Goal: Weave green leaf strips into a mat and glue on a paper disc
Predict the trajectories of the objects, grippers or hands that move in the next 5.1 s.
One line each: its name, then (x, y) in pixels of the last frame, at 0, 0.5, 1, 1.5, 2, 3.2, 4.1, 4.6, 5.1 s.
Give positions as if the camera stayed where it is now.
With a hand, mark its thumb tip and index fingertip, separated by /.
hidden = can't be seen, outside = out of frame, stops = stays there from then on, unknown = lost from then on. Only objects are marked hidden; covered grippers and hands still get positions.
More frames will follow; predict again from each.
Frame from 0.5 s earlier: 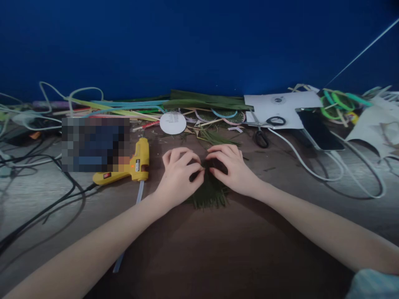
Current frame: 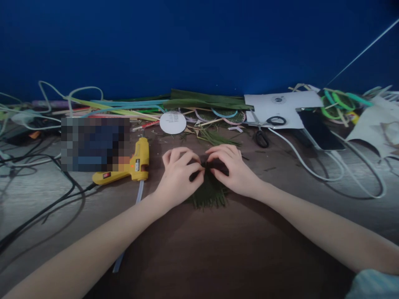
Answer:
left hand: (201, 170)/(201, 176) (201, 170)/(201, 176) (200, 170)/(200, 175) (200, 169)/(199, 176) (202, 175)/(204, 170) (203, 176)/(201, 166) stops
right hand: (214, 169)/(209, 165) (217, 170)/(208, 168) (214, 169)/(204, 170) (217, 169)/(208, 175) (217, 171)/(210, 180) (212, 172)/(213, 168) (211, 170)/(210, 166) (211, 170)/(211, 168) (211, 170)/(213, 169)

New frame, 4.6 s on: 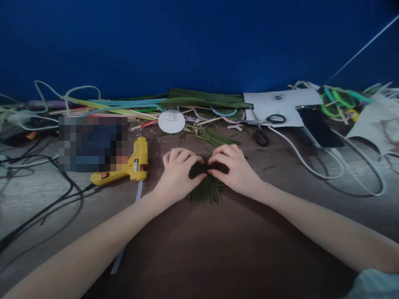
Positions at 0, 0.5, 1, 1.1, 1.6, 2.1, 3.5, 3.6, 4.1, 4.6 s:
right hand: (210, 169)/(211, 167) (210, 169)/(212, 168) (217, 165)/(216, 165) (220, 164)/(218, 164) (216, 164)/(217, 165) (220, 164)/(217, 165) stops

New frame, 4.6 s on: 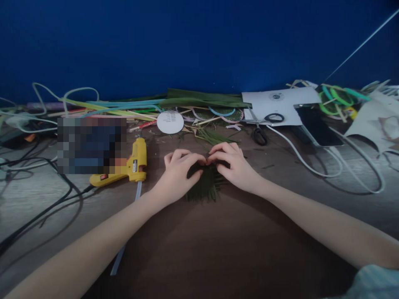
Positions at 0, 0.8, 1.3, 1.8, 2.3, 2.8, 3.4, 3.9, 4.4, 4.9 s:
right hand: (220, 165)/(209, 166) (212, 165)/(207, 161) (214, 166)/(207, 161) (209, 164)/(209, 163) stops

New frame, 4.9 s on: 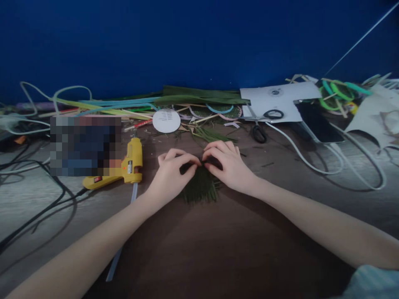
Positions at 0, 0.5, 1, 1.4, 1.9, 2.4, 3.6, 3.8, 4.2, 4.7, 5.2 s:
right hand: (207, 164)/(205, 162) (209, 164)/(208, 163) (209, 164)/(207, 163) (208, 164)/(209, 166) (210, 164)/(208, 168) (211, 159)/(209, 161) (215, 163)/(213, 165) (216, 163)/(214, 166) (215, 163)/(213, 163) (211, 162)/(211, 159) (208, 162)/(210, 159)

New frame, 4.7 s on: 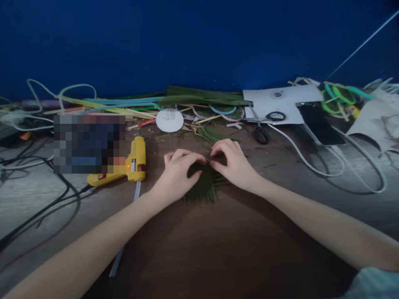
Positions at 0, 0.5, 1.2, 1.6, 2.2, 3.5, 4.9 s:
left hand: (197, 171)/(203, 165) (198, 171)/(206, 164) (197, 170)/(204, 165) (197, 171)/(204, 163) (198, 170)/(204, 163) (195, 172)/(196, 171) (197, 173)/(197, 166)
right hand: (213, 162)/(213, 158) (210, 161)/(213, 158) (213, 166)/(211, 160) (215, 165)/(212, 160) (216, 163)/(210, 161) (208, 179)/(217, 170) (212, 177)/(218, 166)

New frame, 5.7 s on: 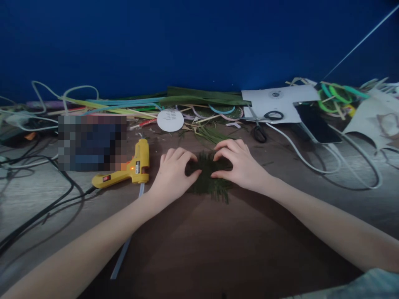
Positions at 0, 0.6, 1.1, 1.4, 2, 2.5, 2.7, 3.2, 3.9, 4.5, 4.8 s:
bunch of loose green leaf strips: (211, 135) (211, 135) (211, 135) (211, 135) (211, 135) (212, 135) (215, 132) (214, 131) (218, 129) stops
left hand: (197, 170)/(194, 164) (196, 170)/(194, 164) (195, 177)/(202, 176) (195, 176)/(201, 177) (194, 172)/(200, 174) (191, 166)/(198, 170) (188, 165)/(197, 167) (188, 163)/(197, 166) (187, 163)/(196, 165) (183, 159)/(192, 159) (181, 158)/(191, 157)
right hand: (212, 174)/(218, 164) (215, 162)/(220, 158) (219, 154)/(225, 152) (222, 150)/(228, 153) (227, 141)/(228, 144) (224, 149)/(226, 148) (230, 142)/(231, 145) (229, 141)/(224, 142) (234, 135)/(225, 135) (221, 139)/(225, 141) (224, 135)/(226, 136)

